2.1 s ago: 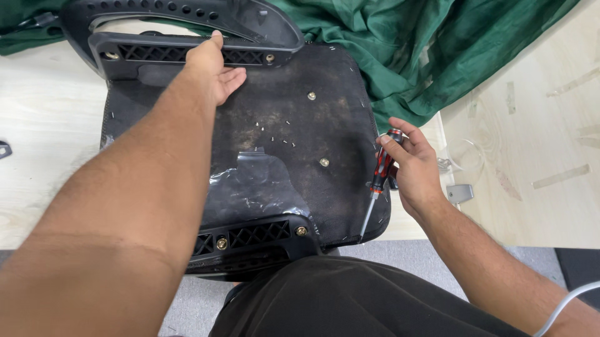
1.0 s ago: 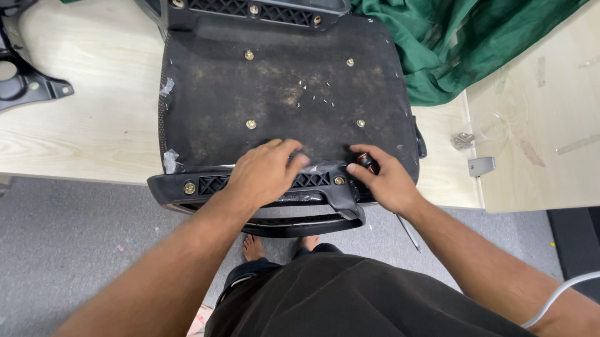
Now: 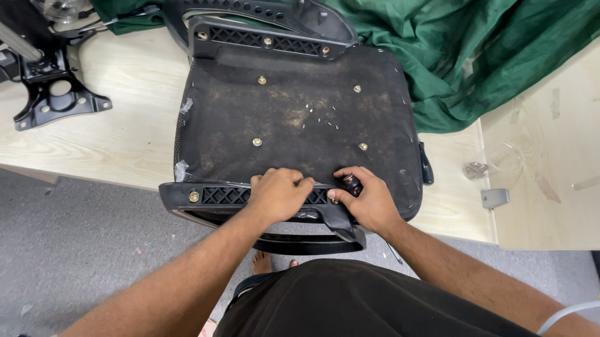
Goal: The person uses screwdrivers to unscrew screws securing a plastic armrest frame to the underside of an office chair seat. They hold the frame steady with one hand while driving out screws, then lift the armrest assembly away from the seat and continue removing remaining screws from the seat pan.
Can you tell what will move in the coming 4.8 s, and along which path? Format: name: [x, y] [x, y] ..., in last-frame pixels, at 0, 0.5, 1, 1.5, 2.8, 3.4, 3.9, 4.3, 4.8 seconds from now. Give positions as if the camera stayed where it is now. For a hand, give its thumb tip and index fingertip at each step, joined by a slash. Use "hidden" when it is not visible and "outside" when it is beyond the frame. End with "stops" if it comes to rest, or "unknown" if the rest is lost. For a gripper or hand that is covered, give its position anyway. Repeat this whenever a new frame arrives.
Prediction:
red and black screwdriver: [356, 190] [331, 190] [308, 190] [349, 207] [392, 215] [445, 176] [437, 156] [404, 145] [404, 145]
black-handled screwdriver: [426, 167] [426, 167] [426, 167] [426, 167] [426, 167] [426, 167] [426, 167] [420, 153] [467, 128]
clear plastic film: [290, 171] [276, 166] [262, 161] [268, 155] [243, 167] stops
left hand: [308, 184]/[302, 196] [385, 199]/[369, 201] [299, 198]/[290, 172] [310, 208]/[292, 165] [310, 208]/[313, 176] [314, 208]/[317, 176] [313, 205]/[316, 174] [314, 206]/[317, 175] [324, 205]/[322, 177]
right hand: [328, 195]/[337, 175] [334, 186]/[335, 170] [297, 183]/[301, 162] [301, 159]/[312, 171] [436, 157]/[441, 147] [558, 154]/[563, 156] [471, 169]/[469, 171] [419, 164]/[429, 152] [495, 128]/[507, 123]

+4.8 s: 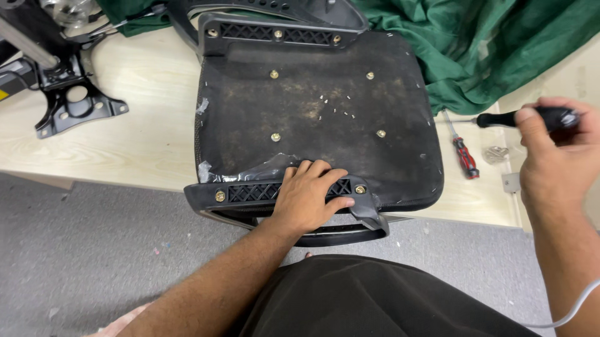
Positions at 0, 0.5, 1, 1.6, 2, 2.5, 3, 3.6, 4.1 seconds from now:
black-handled screwdriver: [506, 120] [393, 173] [354, 187] [332, 177] [340, 169] [351, 169] [347, 170] [362, 159] [373, 161]
left hand: [349, 204]/[345, 176] [357, 220]/[352, 175] [356, 225]/[348, 175] [356, 226]/[349, 174] [345, 220]/[354, 173] [344, 220]/[353, 174] [366, 192]/[377, 174] [393, 181]/[394, 159] [391, 188]/[381, 163]
right hand: [528, 117]/[541, 111] [428, 153]/[439, 139] [408, 161]/[421, 147] [387, 159]/[405, 142] [436, 134]/[401, 146] [434, 141]/[416, 154] [427, 137]/[412, 148] [407, 132]/[390, 125] [407, 139]/[395, 124]

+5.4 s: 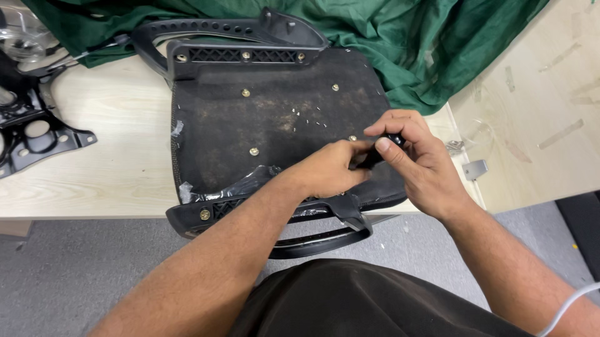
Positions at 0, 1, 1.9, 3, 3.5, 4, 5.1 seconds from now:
black-handled screwdriver: [371, 157] [374, 154] [372, 155] [429, 177] [386, 197] stops
left hand: [379, 181]/[382, 156] [378, 177]/[370, 156] [379, 182]/[371, 158] [343, 193]/[344, 191] [346, 192]/[344, 190] [344, 192]/[341, 188] [346, 191]/[338, 181]
right hand: [381, 145]/[373, 133] [383, 145]/[382, 119] [381, 147]/[373, 124] [439, 129]/[449, 110] [373, 163]/[373, 148] [369, 164]/[368, 151] [369, 165]/[366, 155]

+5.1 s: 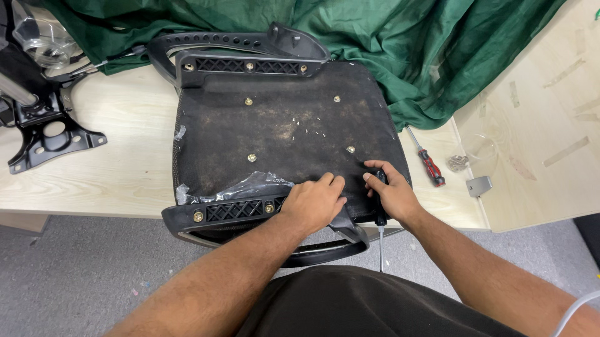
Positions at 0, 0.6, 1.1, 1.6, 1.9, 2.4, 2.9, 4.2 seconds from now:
left hand: [342, 202]/[333, 192] [341, 204]/[336, 197] [346, 204]/[332, 193] [344, 206]/[339, 197] [347, 207]/[339, 192] [346, 204]/[337, 196] [347, 202]/[330, 191] [344, 181]/[329, 185]

